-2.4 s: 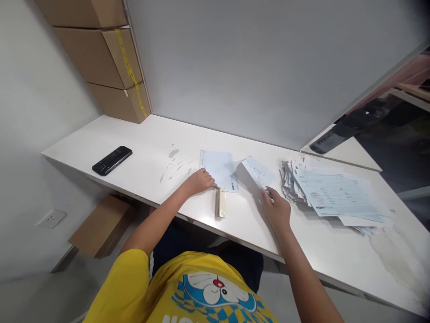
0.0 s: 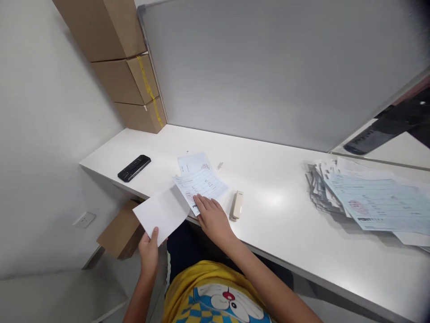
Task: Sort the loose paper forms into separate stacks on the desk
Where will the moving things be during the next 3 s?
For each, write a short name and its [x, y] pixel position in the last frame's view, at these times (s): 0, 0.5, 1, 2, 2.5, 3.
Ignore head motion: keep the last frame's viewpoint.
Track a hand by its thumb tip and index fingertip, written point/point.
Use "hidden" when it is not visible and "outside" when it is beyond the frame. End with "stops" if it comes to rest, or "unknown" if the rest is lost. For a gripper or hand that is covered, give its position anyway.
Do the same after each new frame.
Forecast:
plain blue PONY form: [161, 213] [196, 219] [195, 205] [259, 228] [253, 231] [255, 252]
left hand: [154, 225]/[153, 226] [170, 225]/[179, 216] [169, 225]/[162, 214] [209, 218]/[210, 211] [203, 223]/[204, 213] [216, 221]/[220, 213]
right hand: [202, 213]/[193, 198] [199, 246]/[192, 238] [199, 225]/[193, 229] [281, 241]/[280, 232] [275, 247]/[272, 250] [282, 255]/[276, 250]

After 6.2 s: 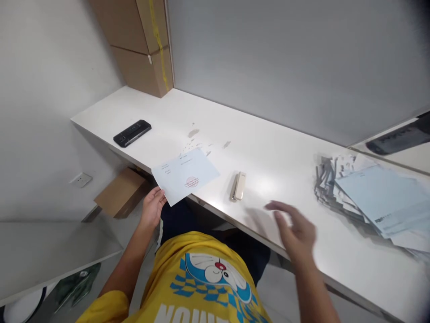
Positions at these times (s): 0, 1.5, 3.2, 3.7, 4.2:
pile of paper forms: [373, 202] [373, 202] [373, 202] [418, 192] hidden
cream stapler: [238, 187] [238, 187] [241, 179] stops
form with red stamp and white back: [185, 176] [222, 214] hidden [384, 183] hidden
left hand: [165, 189]/[162, 187] [196, 196]/[192, 186] [234, 193]/[240, 190] stops
right hand: [266, 213]/[259, 208] [240, 234]/[244, 220] unknown

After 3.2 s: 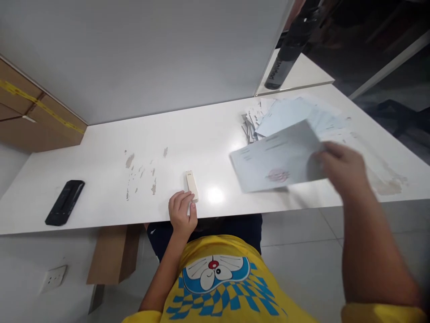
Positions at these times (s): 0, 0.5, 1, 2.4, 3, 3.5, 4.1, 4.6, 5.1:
pile of paper forms: [292, 121] [287, 132] hidden [132, 150] [129, 148] stops
cream stapler: [191, 186] [191, 185] [191, 186] [207, 189] [209, 181] hidden hidden [210, 174] [210, 174]
form with red stamp and white back: hidden [287, 119] hidden [133, 148] [159, 175] [120, 178] [155, 197] [172, 186] [179, 194]
white PONY form: hidden hidden hidden hidden hidden [168, 178] [168, 178] [150, 172] [178, 192]
left hand: [192, 203]/[196, 196] [192, 203]/[195, 196] [194, 203]/[196, 198] [154, 166]/[158, 162] [175, 196]/[165, 198] [109, 202]/[113, 206] [139, 214]/[130, 210] [149, 189]/[148, 187] [153, 211]/[148, 207]

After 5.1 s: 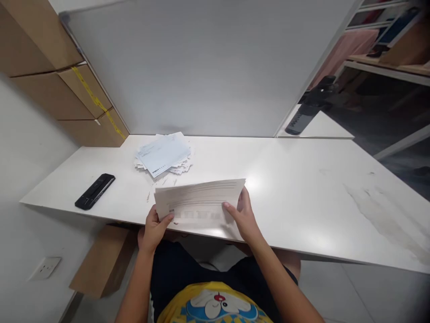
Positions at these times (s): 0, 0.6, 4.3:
plain blue PONY form: [163, 153] [163, 153] [217, 168]
form with red stamp and white back: [198, 203] [224, 246] [245, 151]
white PONY form: [198, 201] [225, 247] hidden
left hand: [174, 212]/[169, 208] [183, 218]/[180, 204] [199, 183]/[207, 177]

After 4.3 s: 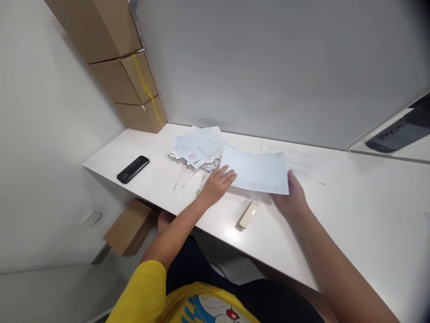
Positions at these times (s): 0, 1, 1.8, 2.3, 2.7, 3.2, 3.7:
cream stapler: [247, 215] [247, 215] [247, 215] [247, 215] [247, 215] [247, 215] [254, 208]
blue form with table: hidden [199, 142] [239, 168] [241, 178] [235, 169] [250, 262] [281, 271]
plain blue PONY form: [255, 171] [248, 179] [284, 164] [247, 178] [242, 168] hidden hidden
left hand: [227, 182]/[237, 177] [196, 160]/[198, 162] [227, 191]/[226, 194] [217, 177]/[215, 168] [212, 172]/[211, 167] [238, 193]/[242, 181] [252, 214]/[257, 198]
right hand: [271, 173]/[264, 173] [273, 182]/[269, 176] [274, 174]/[273, 169] [268, 181]/[266, 171] [270, 175]/[264, 175] [290, 276]/[283, 265] [329, 296]/[323, 284]

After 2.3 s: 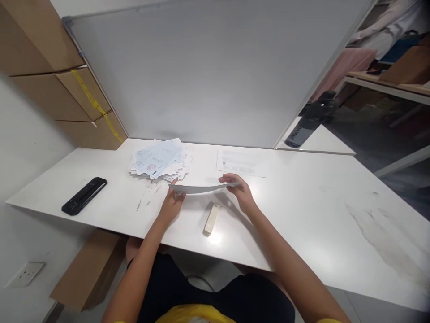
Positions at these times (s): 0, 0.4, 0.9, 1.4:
blue form with table: [204, 188] [197, 181] [221, 271] [248, 270]
plain blue PONY form: [204, 188] [197, 181] hidden hidden
left hand: [183, 191]/[181, 182] [176, 187]/[176, 182] [201, 203]/[205, 191] [217, 221]/[220, 204]
right hand: [225, 187]/[222, 179] [225, 182]/[222, 182] [254, 272]/[249, 263] [282, 280]/[278, 270]

